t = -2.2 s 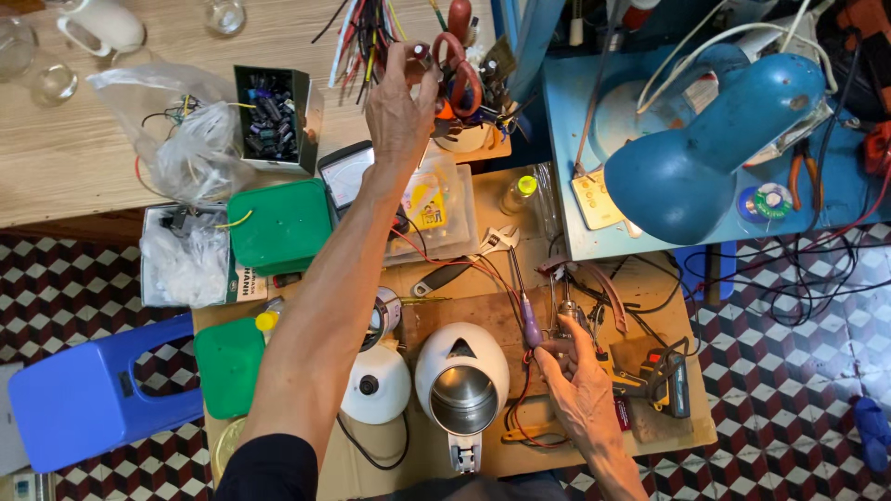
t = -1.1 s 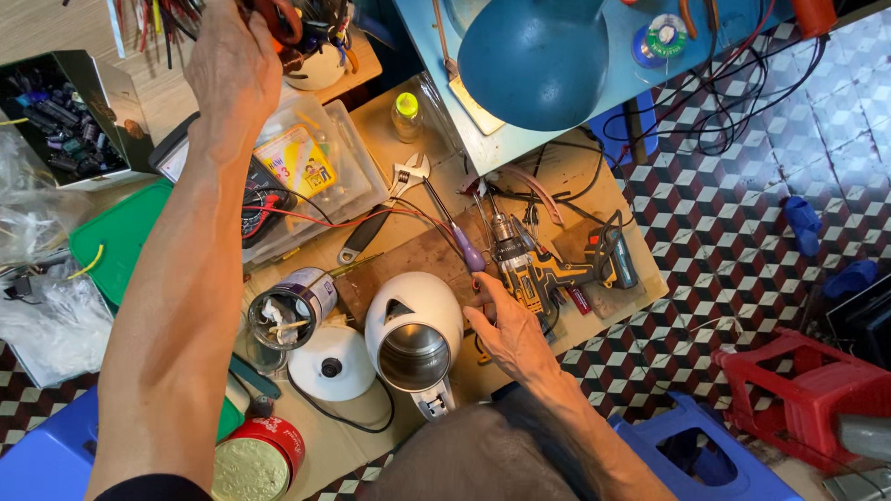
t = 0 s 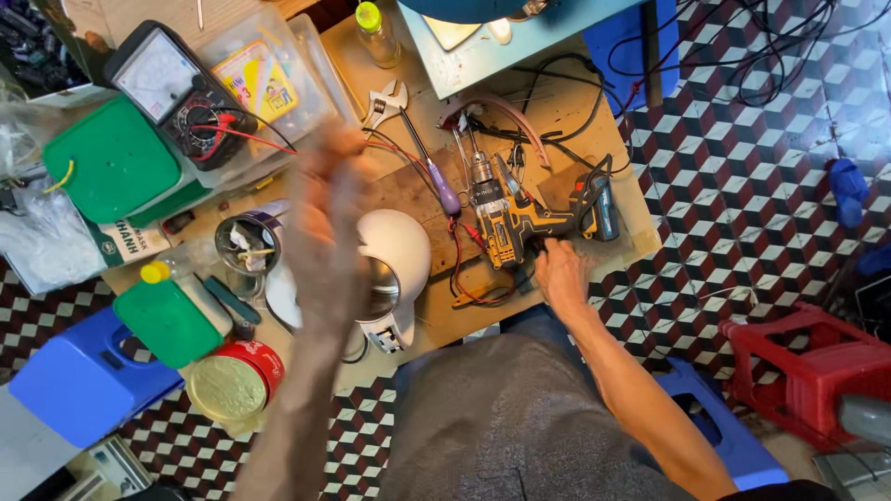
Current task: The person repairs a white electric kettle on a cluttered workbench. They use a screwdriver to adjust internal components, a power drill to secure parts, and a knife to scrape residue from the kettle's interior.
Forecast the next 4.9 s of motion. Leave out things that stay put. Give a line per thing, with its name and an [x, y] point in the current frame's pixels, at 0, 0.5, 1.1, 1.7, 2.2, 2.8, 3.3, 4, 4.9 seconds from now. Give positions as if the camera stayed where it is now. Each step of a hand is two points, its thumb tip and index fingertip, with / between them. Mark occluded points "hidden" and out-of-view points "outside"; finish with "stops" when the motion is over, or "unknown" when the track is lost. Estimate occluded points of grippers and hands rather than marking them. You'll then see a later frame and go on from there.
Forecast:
orange-handled knife: [480, 296] [524, 286] [582, 273] [605, 224] [404, 287] [412, 311] [415, 315] [452, 276] [449, 382]
yellow and black cordless drill: [526, 218] [531, 218] [525, 220] [523, 218] [491, 224] stops
small metal scissors: [483, 160] [483, 160] [483, 160] [483, 160] [483, 160] [483, 160] [448, 185] hidden hidden
left hand: [355, 170]/[343, 131] [531, 241]/[473, 218] [530, 249]/[482, 227] [527, 239]/[481, 217] [459, 329]/[467, 312] [448, 349]/[469, 341] [448, 355]/[463, 333] [483, 297]/[494, 257] [426, 355]/[391, 359]
right hand: [540, 255]/[542, 243] [544, 257]/[544, 249] [609, 303]/[612, 297] [650, 288]/[636, 284] [537, 169]/[543, 162] [514, 165]/[533, 162] [454, 205]/[459, 209] [512, 324]/[502, 288] [491, 395]/[472, 374]

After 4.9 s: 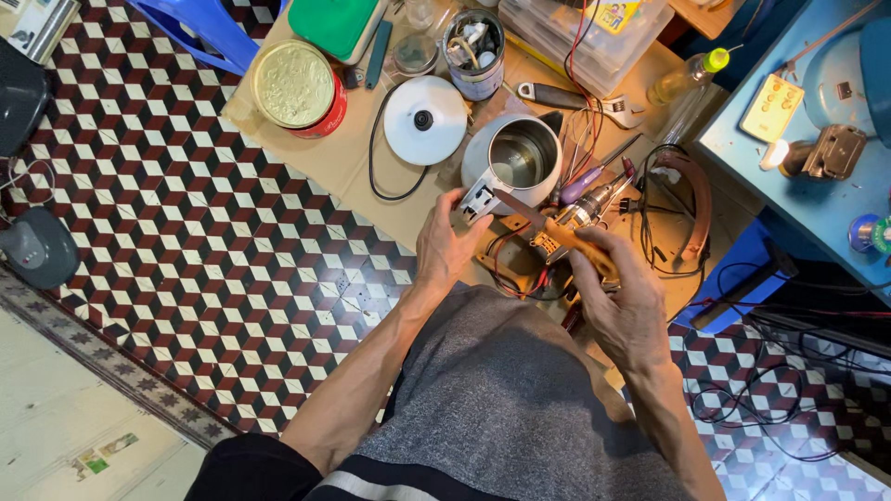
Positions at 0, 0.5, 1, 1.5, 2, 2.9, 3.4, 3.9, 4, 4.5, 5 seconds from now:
white electric kettle: [511, 161] [522, 144] [533, 145] [528, 145] [530, 135] [522, 137] [514, 150] [558, 163] stops
orange-handled knife: [546, 225] [566, 218] [586, 201] [589, 196] [629, 150] [590, 128] [647, 158] [677, 183] [678, 185] [656, 196] [577, 221]
small white plastic kettle part: hidden hidden [547, 150] [547, 150] [547, 150] [563, 145] [608, 170] [641, 196] [642, 196] [638, 203] [550, 243]
left hand: [488, 220]/[462, 193] [518, 188]/[495, 173] [544, 191]/[526, 178] [532, 191]/[512, 174] [529, 174]/[507, 161] [530, 188]/[511, 170] [493, 203]/[476, 189] [480, 192]/[462, 167] [504, 192]/[499, 173] [605, 206]/[618, 193] [541, 243]/[544, 236]
right hand: [573, 259]/[584, 234] [582, 262]/[586, 229] [596, 239]/[595, 205] [604, 218]/[603, 194] [622, 193]/[636, 172] [572, 150]/[566, 161] [614, 178]/[609, 181] [640, 209]/[638, 194] [645, 211]/[637, 196] [636, 220]/[626, 211] [555, 250]/[550, 237]

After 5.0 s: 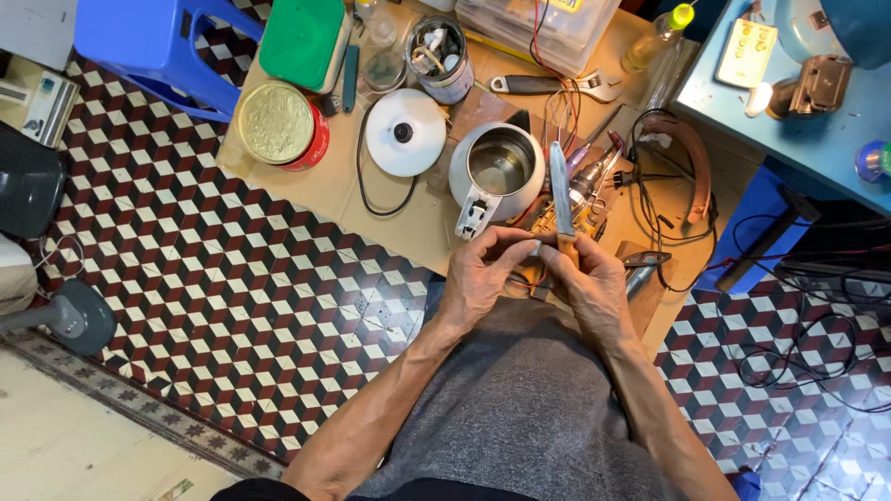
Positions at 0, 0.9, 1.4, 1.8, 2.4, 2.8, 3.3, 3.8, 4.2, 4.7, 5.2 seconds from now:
orange-handled knife: [562, 216] [584, 250] [562, 277] [563, 274] stops
small white plastic kettle part: [537, 246] [497, 196] [516, 199] [521, 194] [517, 191] [512, 183] [513, 185] [519, 190] [521, 192] [521, 190] [518, 196]
left hand: [530, 247]/[533, 239] [487, 205]/[491, 195] [504, 205]/[510, 194] [507, 201]/[509, 190] [503, 198]/[505, 187] [494, 183]/[499, 187] [498, 186]/[498, 185] [504, 196]/[505, 192] [508, 197]/[508, 190] stops
right hand: [547, 250]/[540, 238] [553, 263]/[553, 253] [533, 282]/[536, 270] stops

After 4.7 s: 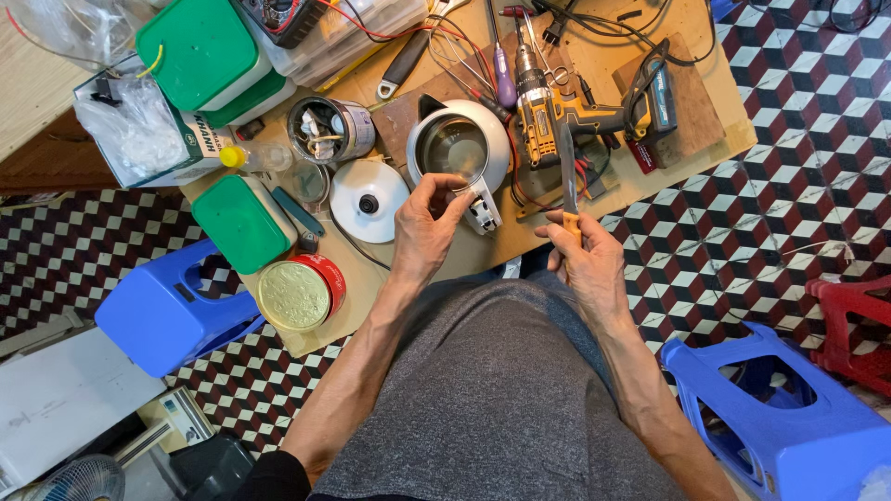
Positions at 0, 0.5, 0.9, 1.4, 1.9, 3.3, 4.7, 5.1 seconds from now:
orange-handled knife: [568, 198] [568, 200] [564, 205] [548, 206] [547, 203] [631, 99] outside outside
small white plastic kettle part: [469, 186] [474, 191] [469, 184] [488, 182] [485, 184] outside outside outside
left hand: [470, 196]/[464, 187] [475, 199]/[468, 191] [461, 189]/[469, 185] [489, 187]/[480, 185] [482, 195]/[476, 184] outside outside outside
right hand: [555, 227]/[549, 214] [553, 227]/[547, 213] [550, 232]/[545, 219] [537, 232]/[531, 222] [536, 235]/[531, 223] [621, 123]/[607, 125] outside outside

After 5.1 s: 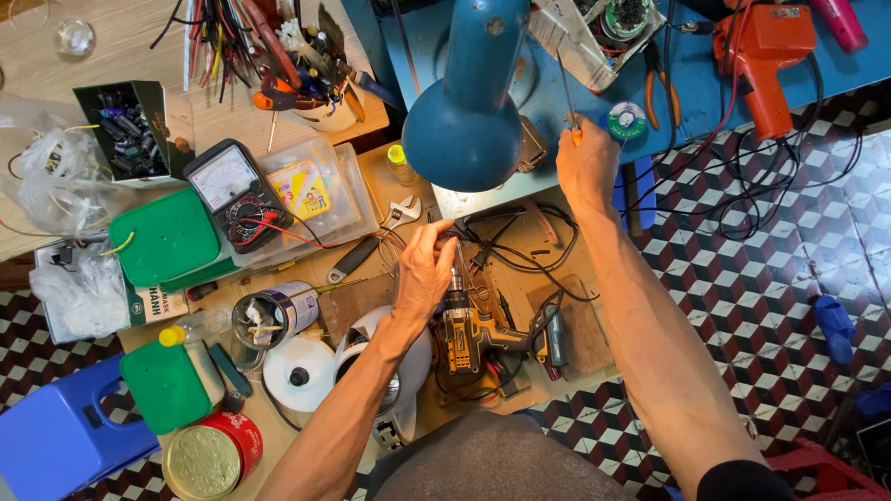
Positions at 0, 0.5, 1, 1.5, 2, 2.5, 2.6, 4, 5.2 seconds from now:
orange-handled knife: [571, 111] [588, 176] [559, 171] [547, 168] [503, 216] [496, 210] [493, 210] [452, 434] [437, 436]
small white plastic kettle part: [455, 228] [447, 207] [433, 199] [425, 205] [418, 198] [428, 190] [430, 190] outside hidden
left hand: [453, 241]/[451, 224] [459, 229]/[456, 215] [458, 232]/[455, 214] [449, 239]/[445, 220] [449, 232]/[445, 206] [451, 227]/[457, 192] [451, 230]/[459, 190] [406, 467]/[391, 442] [402, 456]/[380, 432]
right hand: [562, 124]/[571, 111] [556, 191]/[556, 180] [540, 191]/[539, 172] [533, 191]/[525, 180] [490, 221]/[484, 204] [484, 215]/[474, 202] [480, 214]/[472, 200] [441, 452]/[439, 441] [428, 459]/[426, 445]

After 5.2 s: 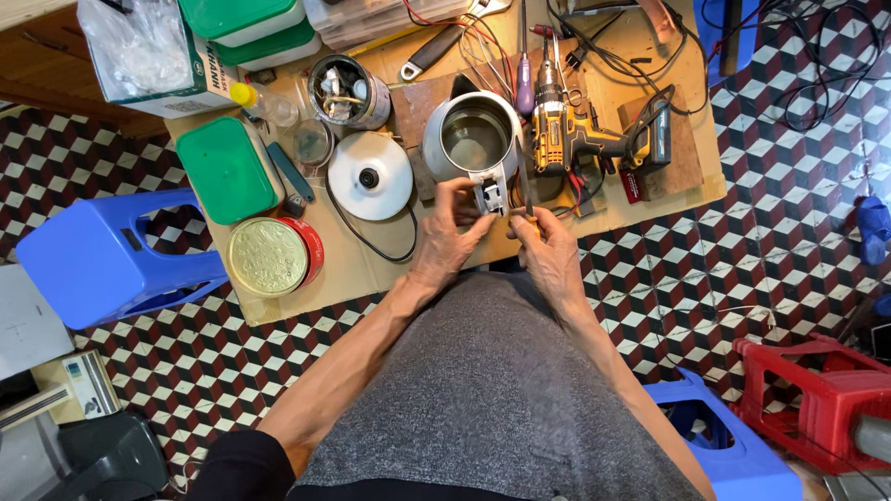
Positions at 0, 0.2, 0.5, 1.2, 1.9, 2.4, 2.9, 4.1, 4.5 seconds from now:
white electric kettle: [472, 143] [467, 147] [467, 155] [444, 82] [460, 87] [468, 102] [472, 113] [458, 116] [449, 142]
orange-handled knife: [528, 199] [527, 200] [529, 201] [567, 91] [553, 77] [572, 105] [573, 113] [517, 133] [502, 169]
left hand: [490, 213]/[470, 186] [473, 214]/[460, 200] [475, 219]/[489, 207] [491, 93]/[492, 94] [471, 72]/[491, 112] [519, 116]/[498, 131] [530, 130]/[509, 131] [461, 149]/[430, 126] [458, 197]/[430, 193]
right hand: [519, 218]/[511, 216] [535, 215]/[518, 212] [535, 213]/[519, 213] [577, 103]/[563, 80] [590, 84]/[566, 80] [599, 116]/[589, 101] [594, 122]/[588, 114] [529, 138]/[526, 136] [520, 171]/[526, 166]

